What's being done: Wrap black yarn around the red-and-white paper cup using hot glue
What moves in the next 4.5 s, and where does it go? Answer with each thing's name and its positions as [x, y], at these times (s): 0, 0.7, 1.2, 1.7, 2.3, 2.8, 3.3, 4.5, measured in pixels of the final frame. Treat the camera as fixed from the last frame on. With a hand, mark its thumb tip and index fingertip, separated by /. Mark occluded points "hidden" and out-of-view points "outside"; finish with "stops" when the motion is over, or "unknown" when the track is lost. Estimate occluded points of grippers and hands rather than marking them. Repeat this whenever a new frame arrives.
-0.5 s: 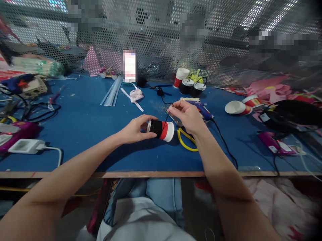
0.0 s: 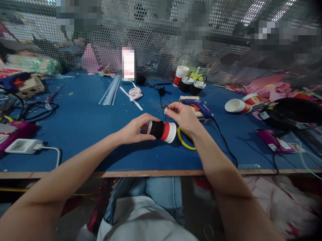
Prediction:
red-and-white paper cup wrapped in black yarn: [163, 131] [164, 131] [163, 130] [163, 128] [160, 128] [161, 129] [165, 139] [157, 127]
blue hot glue gun: [199, 106] [199, 106] [199, 106] [199, 106] [199, 106] [199, 106] [199, 106] [199, 97]
black yarn strand: [165, 111] [165, 111] [162, 110] [162, 109] [160, 108] [162, 108] [158, 110] [158, 107]
left hand: [156, 139]/[160, 122] [156, 140]/[161, 123] [156, 137]/[162, 123] [155, 135]/[162, 118] [156, 133]/[156, 119] [157, 136]/[158, 120] [160, 147]/[166, 127] [152, 134]/[157, 119]
right hand: [165, 110]/[167, 111] [164, 109]/[167, 111] [162, 115]/[165, 116] [164, 114]/[167, 117] [161, 116]/[163, 117] [162, 115]/[164, 117] [157, 119]/[159, 120] [200, 109]/[206, 102]

